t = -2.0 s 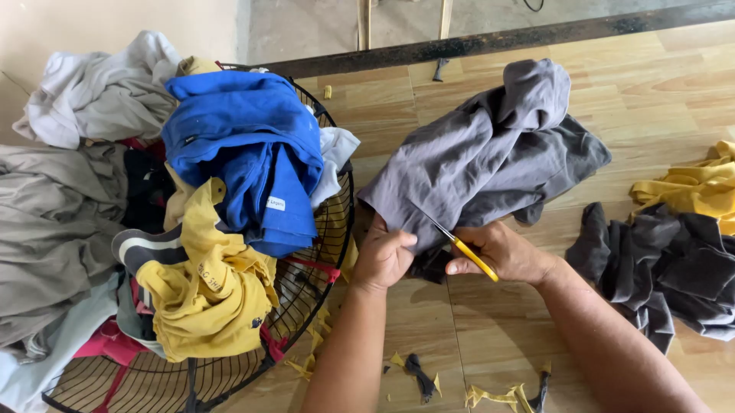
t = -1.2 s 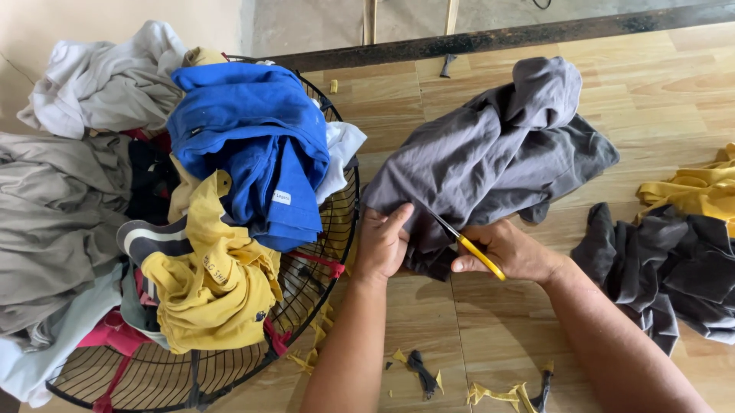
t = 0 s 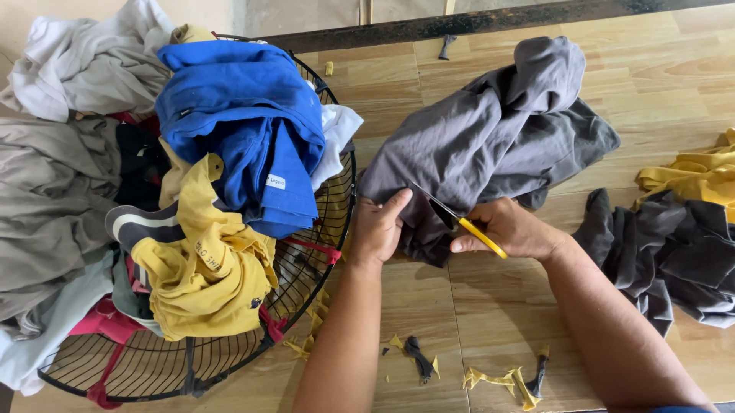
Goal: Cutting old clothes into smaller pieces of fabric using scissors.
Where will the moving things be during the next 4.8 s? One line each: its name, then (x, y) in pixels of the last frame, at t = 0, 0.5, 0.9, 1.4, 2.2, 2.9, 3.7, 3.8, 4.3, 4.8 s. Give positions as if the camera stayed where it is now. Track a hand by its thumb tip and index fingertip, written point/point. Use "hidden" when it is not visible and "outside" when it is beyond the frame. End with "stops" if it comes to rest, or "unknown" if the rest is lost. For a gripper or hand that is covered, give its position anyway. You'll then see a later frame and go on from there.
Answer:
gray garment: (493, 138) (494, 147) (497, 142) (499, 145) (501, 141) (503, 145) stops
left hand: (419, 180)/(405, 174) (427, 188)/(420, 195) (443, 202)/(434, 187) (439, 211)/(423, 195) (447, 201)/(423, 176) (448, 207)/(429, 190) (424, 187)/(409, 176) (422, 188)/(406, 179) (415, 184)/(395, 163) (430, 204)/(396, 155)
right hand: (457, 249)/(474, 245) (457, 256)/(479, 249) (455, 254)/(480, 243) (462, 255)/(483, 248) (463, 252)/(486, 249) (461, 252)/(488, 251) (459, 254)/(485, 251) (458, 252)/(484, 250) (456, 254)/(484, 248) (457, 259)/(492, 247)

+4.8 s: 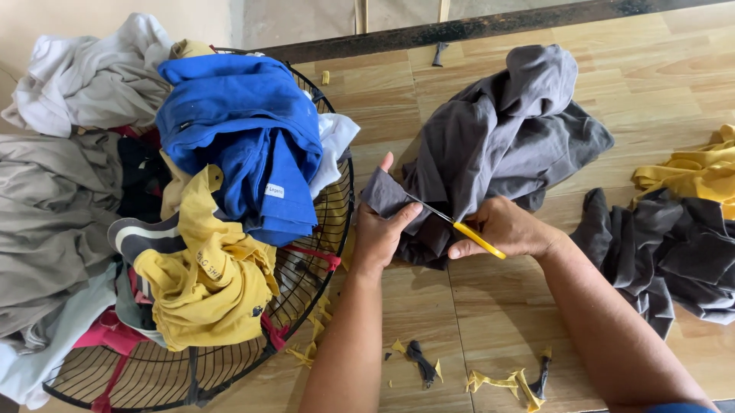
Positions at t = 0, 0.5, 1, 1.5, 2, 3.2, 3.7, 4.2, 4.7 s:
yellow-handled scissors: (458, 226) (462, 220) (478, 195) (508, 189) (515, 194) (513, 188) (502, 200) (499, 188) (487, 192)
left hand: (423, 206)/(388, 158) (434, 213)/(405, 158) (433, 210)/(426, 171) (430, 231)/(416, 168) (406, 186)/(422, 183) (422, 216)/(415, 176) (429, 211)/(429, 205) (427, 207)/(431, 205) (435, 207)/(430, 199)
right hand: (451, 260)/(486, 247) (457, 252)/(484, 246) (446, 220)/(454, 190) (471, 216)/(471, 176) (474, 194)/(509, 153) (466, 218)/(471, 168) (457, 211)/(468, 162) (458, 207)/(467, 160) (448, 207)/(452, 183)

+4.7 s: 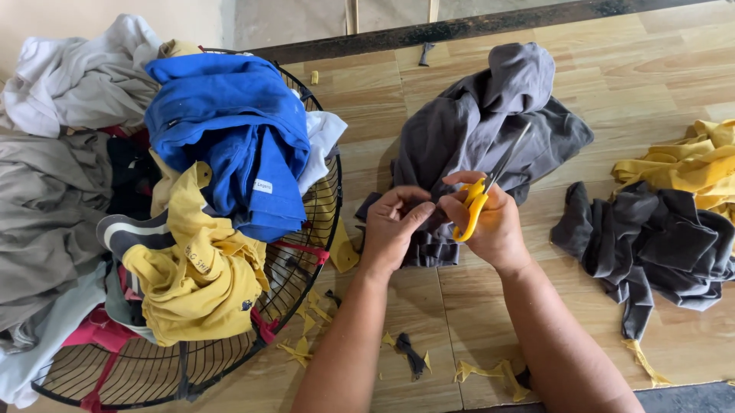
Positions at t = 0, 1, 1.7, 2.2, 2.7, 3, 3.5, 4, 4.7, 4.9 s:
yellow-handled scissors: (483, 192) (486, 196) (483, 198) (482, 191) (481, 195) (454, 211) (446, 217) (450, 223) (460, 223) (463, 227)
left hand: (432, 206)/(426, 198) (431, 201)/(419, 183) (425, 200)/(426, 196) (424, 198)/(416, 179) (421, 198)/(416, 193) (408, 187)/(399, 184) (412, 186)/(393, 180) (423, 195)/(396, 171) (426, 198)/(393, 165) (434, 211)/(402, 164)
right hand: (445, 206)/(448, 183) (436, 211)/(451, 194) (437, 207)/(450, 182) (437, 206)/(451, 181) (436, 208)/(447, 184) (433, 237)/(444, 183) (428, 250)/(438, 188) (433, 251)/(441, 203) (447, 250)/(454, 217) (454, 261)/(456, 216)

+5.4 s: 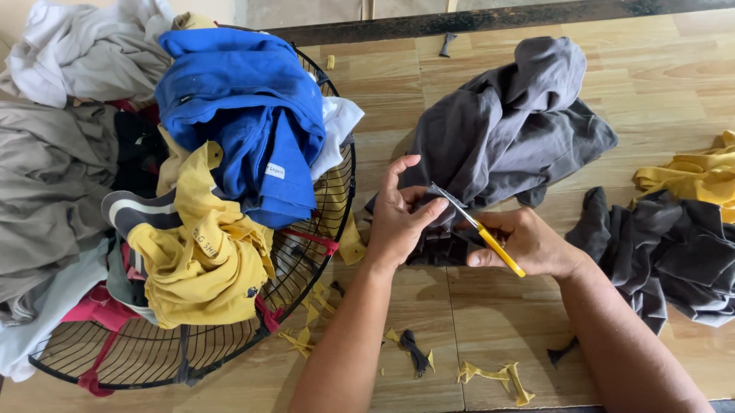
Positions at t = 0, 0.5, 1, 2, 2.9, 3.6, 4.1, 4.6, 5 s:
yellow-handled scissors: (480, 231) (491, 230) (492, 230) (489, 232) (501, 206) (488, 223) (500, 219) (510, 217) (517, 216)
left hand: (444, 204)/(417, 161) (439, 201)/(409, 157) (445, 206)/(409, 155) (454, 220)/(422, 157) (449, 205)/(418, 161) (430, 189)/(411, 167) (428, 189)/(411, 169) (456, 196)/(422, 168) (459, 204)/(420, 172)
right hand: (469, 266)/(471, 241) (483, 264)/(484, 245) (483, 264)/(487, 243) (482, 275)/(479, 225) (480, 235)/(478, 209) (448, 240)/(463, 203) (455, 228)/(471, 197) (465, 240)/(475, 196) (462, 235)/(479, 207)

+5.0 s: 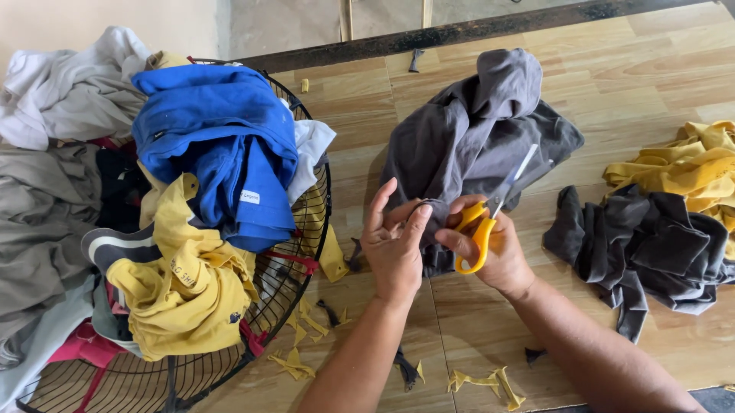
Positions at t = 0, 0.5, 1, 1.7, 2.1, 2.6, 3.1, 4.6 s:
yellow-handled scissors: (487, 220) (497, 208) (503, 200) (500, 214) (499, 212) (500, 204) (492, 212) (477, 207)
left hand: (429, 212)/(390, 184) (434, 214)/(399, 189) (437, 215)/(398, 183) (441, 224)/(375, 189) (439, 218)/(377, 187) (425, 213)/(377, 180) (434, 221)/(394, 184) (430, 230)/(378, 172)
right hand: (436, 242)/(451, 214) (445, 224)/(463, 192) (448, 217)/(469, 181) (443, 219)/(472, 184) (449, 215)/(475, 178) (453, 214)/(474, 168) (444, 222)/(464, 175) (439, 228)/(443, 190)

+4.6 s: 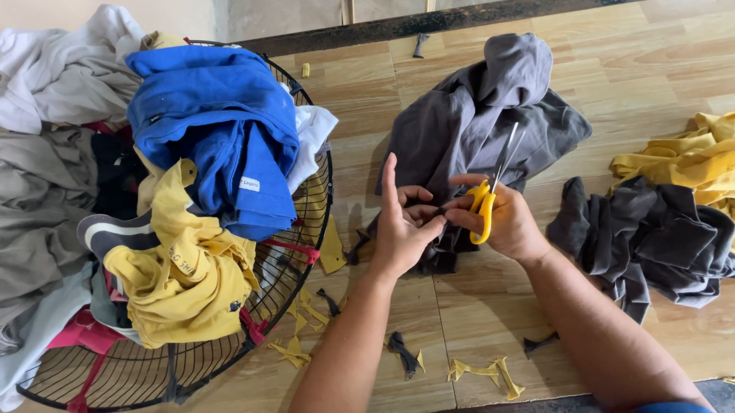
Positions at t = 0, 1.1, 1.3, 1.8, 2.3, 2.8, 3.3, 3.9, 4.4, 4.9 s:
yellow-handled scissors: (487, 198) (515, 194) (494, 196) (468, 232) (467, 233) (468, 238) (469, 239) (461, 233) (482, 196) (502, 190)
left hand: (437, 221)/(385, 161) (456, 208)/(443, 196) (440, 207)/(425, 189) (438, 205)/(415, 183) (429, 207)/(406, 170) (433, 217)/(410, 167) (433, 222)/(411, 167) (432, 215)/(409, 169) (439, 211)/(421, 196) (433, 200)/(434, 194)
right hand: (447, 219)/(452, 180) (460, 207)/(478, 183) (461, 209)/(456, 190) (451, 272)/(457, 236) (453, 262)/(472, 247) (455, 271)/(466, 241) (455, 275)/(459, 232) (449, 273)/(448, 220) (443, 214)/(455, 178) (454, 205)/(470, 177)

